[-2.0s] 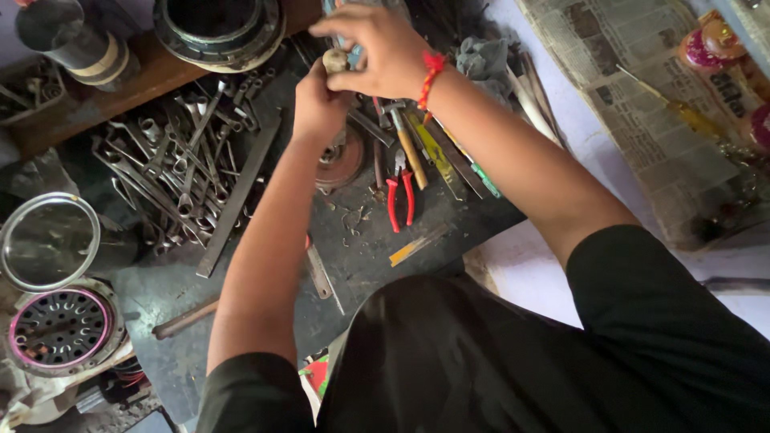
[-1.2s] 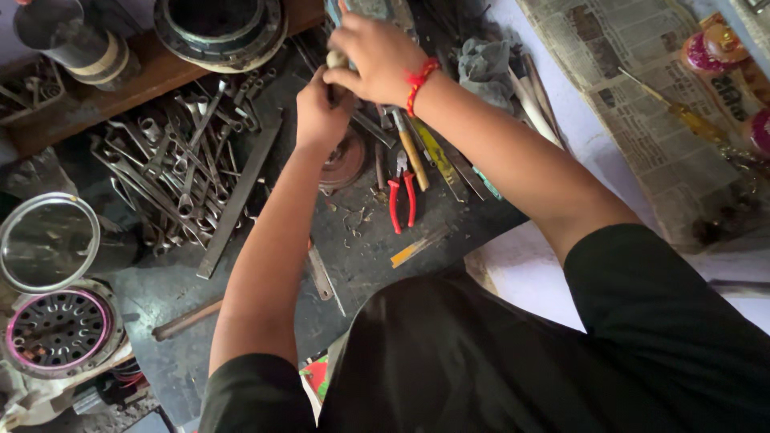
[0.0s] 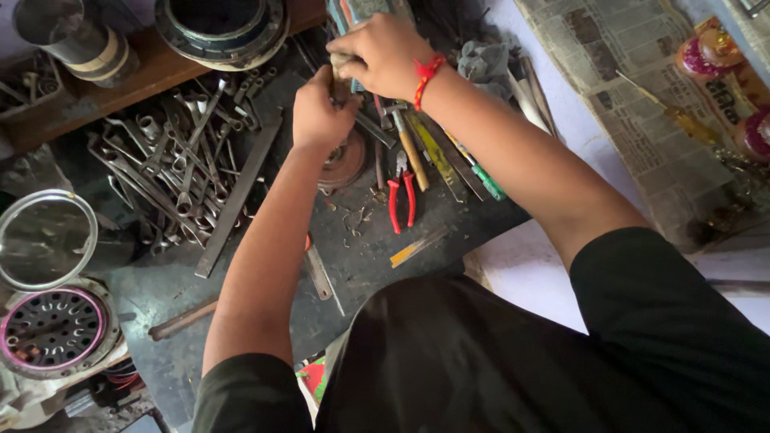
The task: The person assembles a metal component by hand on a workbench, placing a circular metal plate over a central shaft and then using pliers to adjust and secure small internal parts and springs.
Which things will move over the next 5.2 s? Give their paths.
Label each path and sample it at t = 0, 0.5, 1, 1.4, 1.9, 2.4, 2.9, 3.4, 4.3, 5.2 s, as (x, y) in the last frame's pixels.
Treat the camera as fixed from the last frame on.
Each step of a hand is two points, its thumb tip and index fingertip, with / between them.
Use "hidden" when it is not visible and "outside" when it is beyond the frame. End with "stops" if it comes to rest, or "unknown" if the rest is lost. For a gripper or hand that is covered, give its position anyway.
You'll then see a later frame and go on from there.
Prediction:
tool with pale wooden handle: (340, 70) (338, 75) (330, 71) (317, 90) (328, 57) hidden hidden hidden hidden hidden
left hand: (359, 96)/(341, 78) (357, 87)/(343, 68) (348, 86)/(343, 66) (336, 94)/(335, 80) (358, 68)/(346, 50) (375, 84)/(353, 63) (357, 70)/(348, 59) (370, 70)/(347, 46) (356, 78)/(343, 74) (360, 83)/(355, 84)
right hand: (344, 66)/(332, 50) (340, 66)/(332, 53) (330, 78)/(333, 63) (318, 97)/(318, 81) (332, 63)/(336, 45) (330, 65)/(311, 53) (322, 53)/(313, 63) (326, 49)/(320, 50) (317, 46)/(306, 52) (324, 37)/(316, 39)

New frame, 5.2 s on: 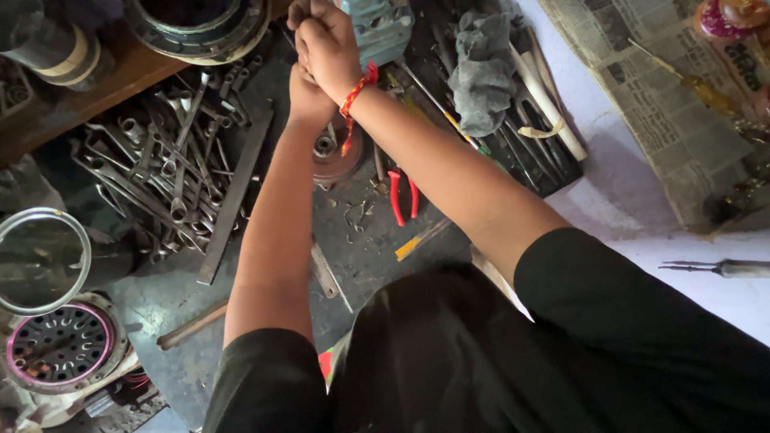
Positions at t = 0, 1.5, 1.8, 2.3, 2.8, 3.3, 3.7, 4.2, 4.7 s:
tool with pale wooden handle: hidden (314, 75) (324, 84) (309, 86) (307, 93) (308, 94) (307, 98) hidden hidden
left hand: (348, 70)/(342, 72) (346, 68)/(338, 69) (350, 81)/(333, 71) (327, 115)/(313, 104) (329, 120)/(314, 104) (327, 121)/(314, 103) (326, 121)/(314, 100) (309, 68)/(293, 44) (312, 78)/(304, 66)
right hand: (304, 23)/(295, 26) (310, 25)/(302, 28) (309, 45)/(308, 50) (277, 47)/(292, 51) (267, 61)/(288, 60) (268, 60)/(290, 59) (266, 66)/(288, 61) (253, 67)/(260, 56) (261, 81)/(264, 77)

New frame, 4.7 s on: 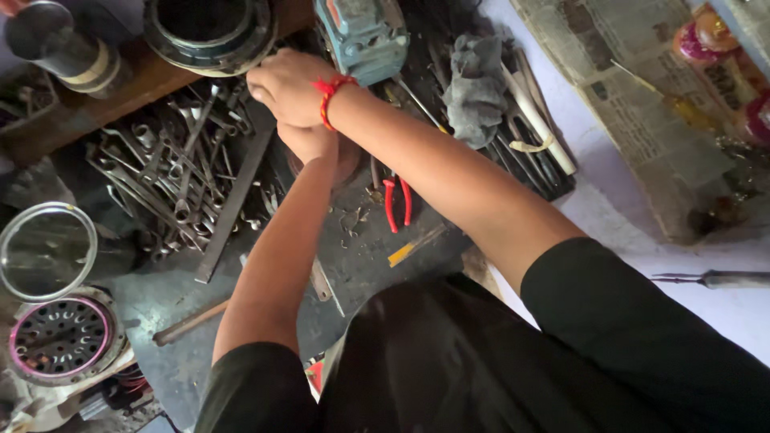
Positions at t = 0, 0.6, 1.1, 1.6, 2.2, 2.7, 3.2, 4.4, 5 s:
left hand: (306, 89)/(299, 80) (301, 77)/(285, 67) (299, 72)/(309, 61) (310, 77)/(300, 66) (297, 89)/(284, 75) (296, 81)/(285, 69) (301, 86)/(288, 76) (316, 85)/(301, 69) (322, 82)/(306, 63)
right hand: (258, 91)/(261, 87) (248, 93)/(259, 87) (248, 93)/(263, 85) (245, 98)/(255, 82) (235, 109)/(248, 88) (244, 117)/(261, 92) (245, 123)/(264, 98) (244, 129)/(255, 111) (240, 124)/(253, 107)

